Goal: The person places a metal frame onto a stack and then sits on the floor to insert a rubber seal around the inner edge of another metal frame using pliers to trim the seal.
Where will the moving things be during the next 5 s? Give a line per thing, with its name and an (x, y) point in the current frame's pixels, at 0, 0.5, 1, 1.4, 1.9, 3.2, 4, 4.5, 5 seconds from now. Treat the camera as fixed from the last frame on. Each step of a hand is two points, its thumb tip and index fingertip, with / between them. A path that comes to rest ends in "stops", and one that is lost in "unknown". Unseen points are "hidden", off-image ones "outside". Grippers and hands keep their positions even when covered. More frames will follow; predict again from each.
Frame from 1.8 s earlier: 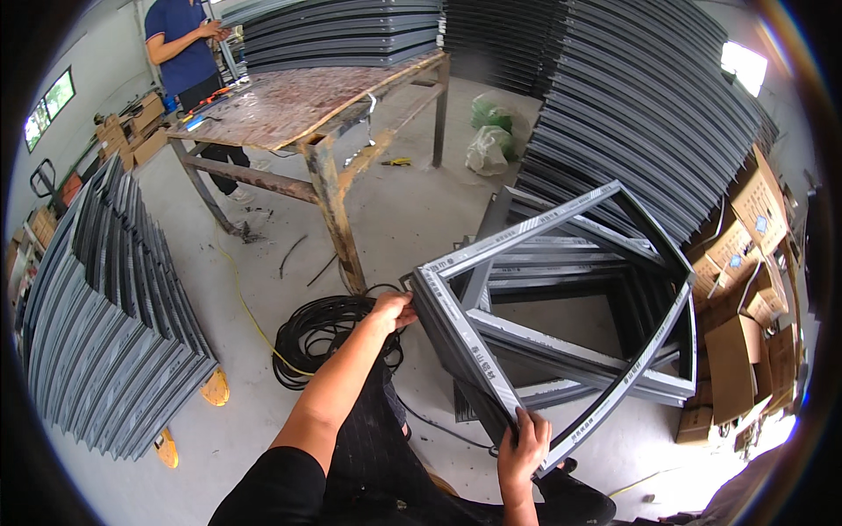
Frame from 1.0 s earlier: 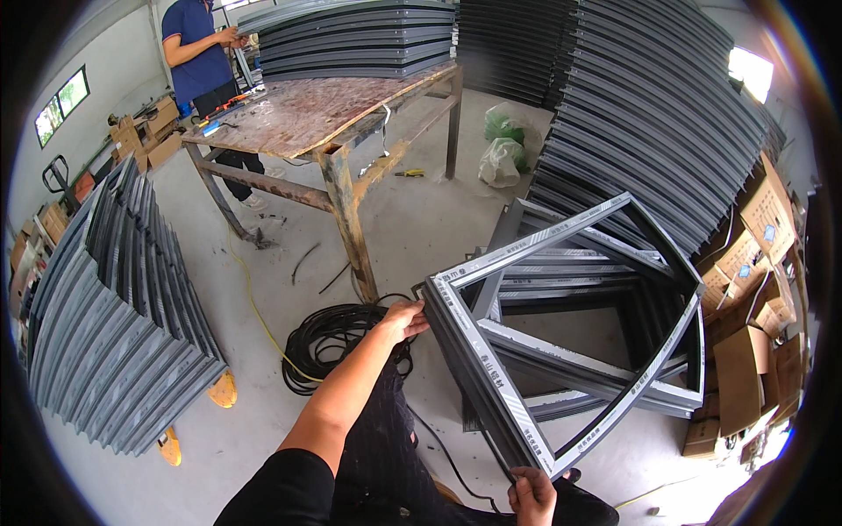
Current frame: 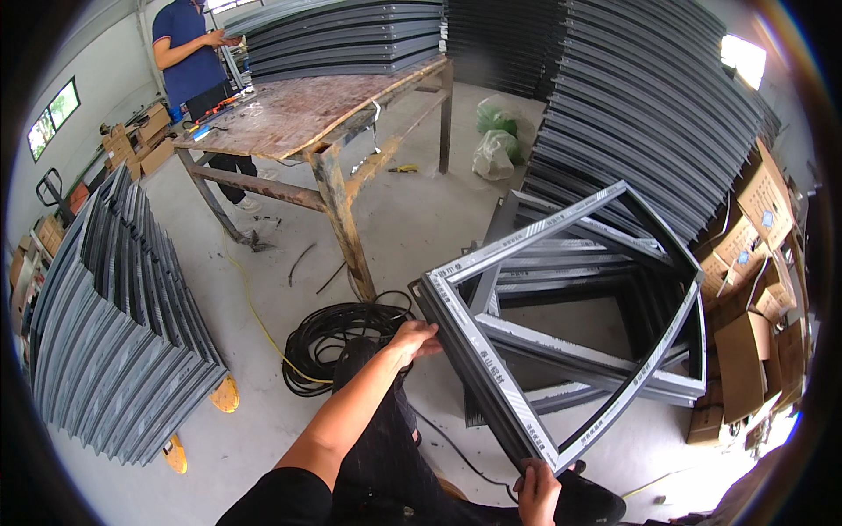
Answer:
grey metal window frame: (566, 320) (564, 323) (562, 321) (559, 320) (565, 323) (554, 313) (562, 312) (584, 315) (565, 320)
black rubber seal strip: (474, 401) (482, 413) (485, 416) (488, 422) (496, 432) (490, 434) (508, 452) (524, 453) (497, 439)
left hand: (436, 321)/(438, 328) (448, 344)/(448, 352) (457, 362)/(458, 366) (467, 378)/(468, 383) (478, 391)/(476, 396) (500, 427)/(496, 430) (523, 452)/(522, 453) (525, 454)/(524, 456) (471, 388)/(478, 394)
right hand: (531, 468)/(526, 462) (527, 471)/(528, 463) (521, 472)/(525, 462) (517, 473)/(521, 463) (518, 483)/(525, 468) (532, 486)/(539, 484) (538, 485)/(545, 482) (539, 486)/(546, 483) (605, 398)/(613, 388)

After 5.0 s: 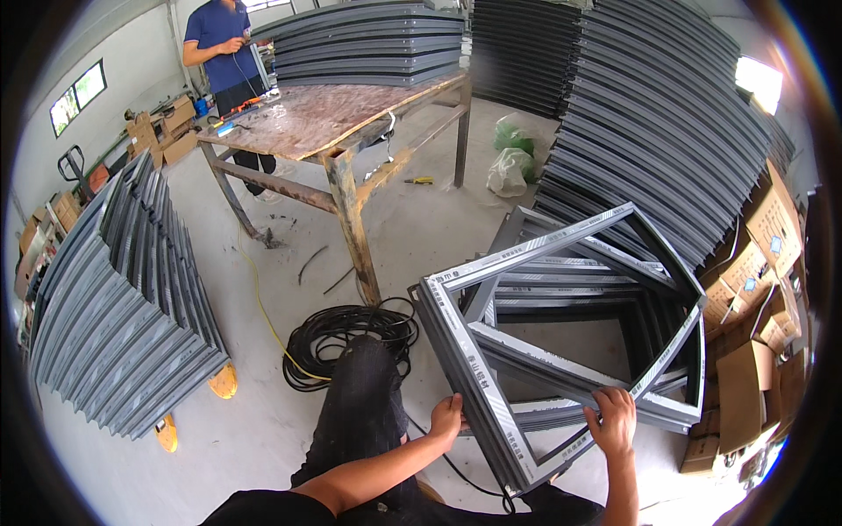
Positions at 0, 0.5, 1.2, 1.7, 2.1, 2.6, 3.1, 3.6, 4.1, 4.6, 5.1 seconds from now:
black rubber seal strip: (480, 447) (433, 414) (413, 425) (412, 424) (412, 427) (413, 426) (408, 422) (405, 413) (407, 413) (407, 425) (409, 434)
orange-handled pliers: hidden hidden (462, 525) (451, 522) (458, 521) (440, 490) (444, 431) (441, 428) (438, 427) (461, 506) outside
left hand: (459, 394)/(467, 402) (436, 323)/(437, 336) (411, 401)/(427, 415) (406, 412)/(416, 424) (410, 413)/(419, 424) (412, 417)/(417, 422) (412, 416)/(415, 420) (405, 414)/(403, 417) (407, 416)/(403, 417) (409, 419)/(409, 420) (412, 417)/(414, 421)
right hand: (591, 414)/(600, 405) (549, 382)/(557, 396) (531, 383)/(540, 378) (450, 524)/(455, 506) outside/(458, 503) (429, 511)/(426, 500) (437, 447)/(445, 434) (437, 447)/(445, 432) (436, 445)/(444, 432) (463, 517)/(472, 499) (469, 525)/(479, 508)

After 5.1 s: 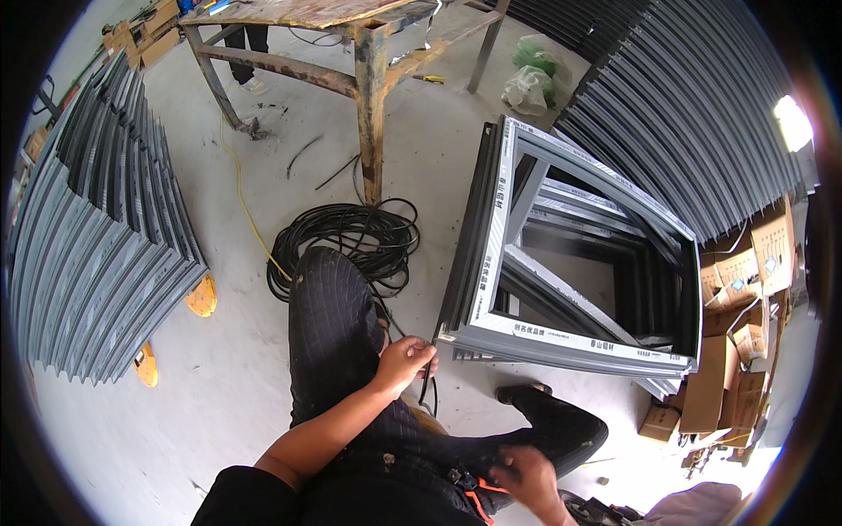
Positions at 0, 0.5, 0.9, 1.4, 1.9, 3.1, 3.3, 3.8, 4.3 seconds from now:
black rubber seal strip: (429, 368) (438, 354) (427, 352) (443, 354) (453, 343) (554, 342) (544, 293) (520, 252) (548, 294)
left hand: (434, 349)/(434, 353) (430, 340)/(427, 342) (436, 323)/(435, 330) (429, 323)/(431, 333) (438, 337)/(435, 336) (442, 317)/(440, 323) (432, 228)/(430, 235) (433, 169)/(432, 176) (430, 167)/(432, 177)
right hand: (490, 474)/(500, 457) (445, 376)/(457, 364) (435, 373)/(424, 373) (459, 367)/(464, 359) (470, 357)/(467, 347) (633, 329)/(632, 342) (616, 317)/(617, 330) (590, 313)/(595, 305) (670, 422)/(675, 419)

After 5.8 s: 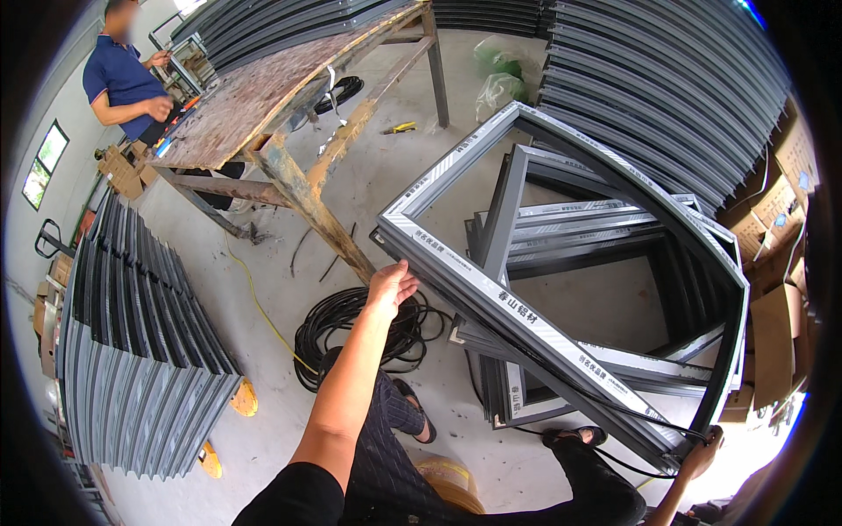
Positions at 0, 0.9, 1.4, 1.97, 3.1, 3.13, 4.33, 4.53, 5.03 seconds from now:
grey metal window frame: (572, 274) (574, 274) (576, 275) (576, 276) (587, 278) (588, 279) (586, 284) stops
black rubber seal strip: (546, 368) (556, 372) (553, 370) (561, 372) (565, 389) stops
left hand: (405, 260)/(405, 268) (427, 279)/(426, 283) (392, 247)/(397, 255) (430, 278)/(428, 284) (453, 293)/(449, 300) (451, 292)/(448, 300) (457, 299)/(450, 304) (467, 306)/(458, 307) (470, 323)/(471, 340)
right hand: (712, 437)/(716, 429) (703, 441)/(714, 427) (709, 436)/(713, 428) (710, 436)/(714, 427) (701, 442)/(718, 420) (697, 444)/(715, 419) (683, 462)/(667, 473) (676, 461)/(660, 471) (664, 458)/(653, 463)

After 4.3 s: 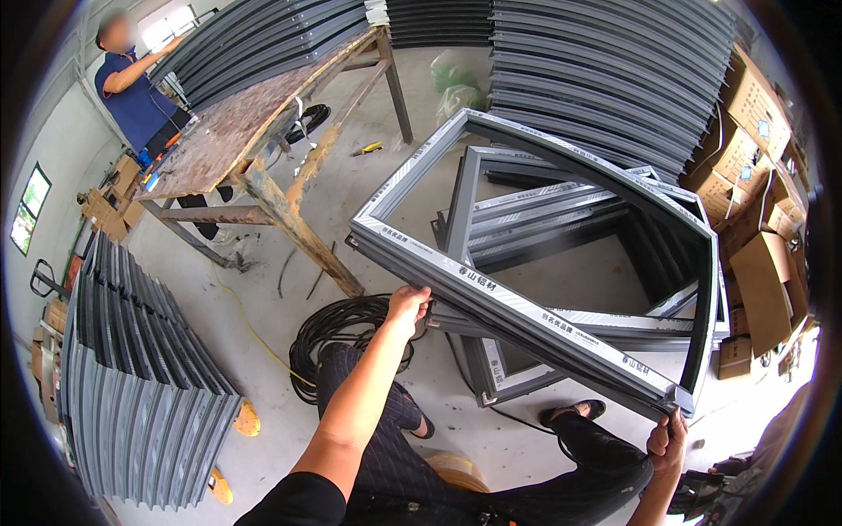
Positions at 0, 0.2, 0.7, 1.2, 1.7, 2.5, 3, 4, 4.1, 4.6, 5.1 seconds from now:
grey metal window frame: (542, 254) (544, 253) (549, 255) (552, 256) (558, 258) (559, 258) (549, 255) (542, 264) (548, 271) (534, 278) (541, 293)
black rubber seal strip: (539, 352) (539, 353) (543, 359) (552, 377) (565, 374) (579, 373) (561, 376) (514, 354) (489, 339) (495, 414) (489, 437)
left hand: (430, 288)/(424, 293) (440, 292)/(432, 295) (444, 307)/(448, 323) (457, 301)/(467, 320) (479, 316)/(481, 326) (486, 320)/(487, 327) (473, 334)/(467, 317) (436, 232)/(415, 217) (423, 227)/(413, 222) (465, 363)/(472, 368) (456, 362)/(460, 367)
right hand: (681, 409)/(668, 424) (674, 409)/(659, 423) (660, 410)/(651, 418) (661, 418)/(651, 432) (653, 421)/(650, 421) (675, 400)/(679, 387) (661, 361)/(664, 373) (594, 389)/(597, 385) (554, 412)/(559, 392) (518, 475)/(526, 460) (514, 496)/(517, 492)

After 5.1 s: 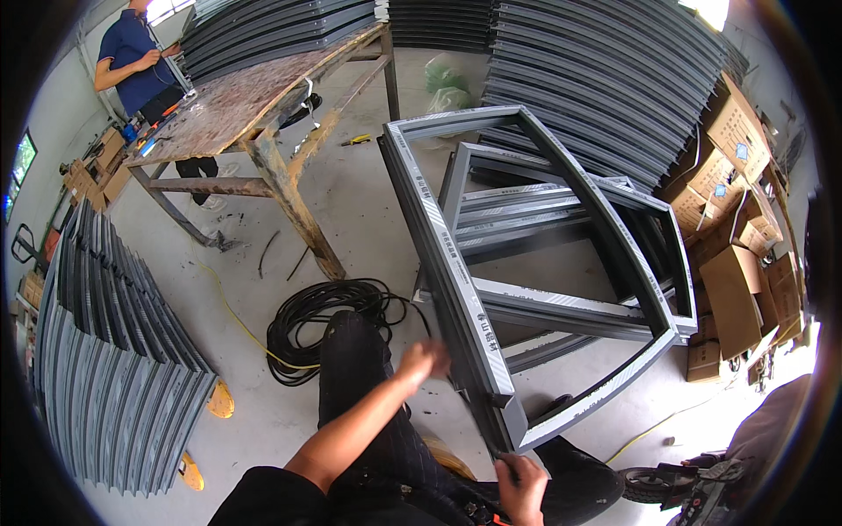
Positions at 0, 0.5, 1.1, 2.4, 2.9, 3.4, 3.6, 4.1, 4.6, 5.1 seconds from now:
grey metal window frame: (524, 270) (506, 261) (519, 265) (526, 272) (528, 276) stops
black rubber seal strip: (474, 408) (449, 367) (460, 374) (467, 396) (472, 404) (474, 413) (478, 418) (487, 442) (491, 450) (469, 396)
left hand: (439, 339)/(442, 344) (415, 255)/(416, 263) (423, 277)/(423, 291) (439, 302)/(443, 314) (446, 321)/(448, 332) (455, 343)/(454, 352) (460, 358)/(459, 366) (474, 392)/(471, 396) (481, 423)/(481, 426) (439, 308)/(444, 318)
right hand: (503, 463)/(505, 459) (511, 462)/(513, 458) (507, 466)/(504, 464) (488, 476)/(503, 465) (501, 479)/(507, 473) (500, 474)/(502, 471) stops

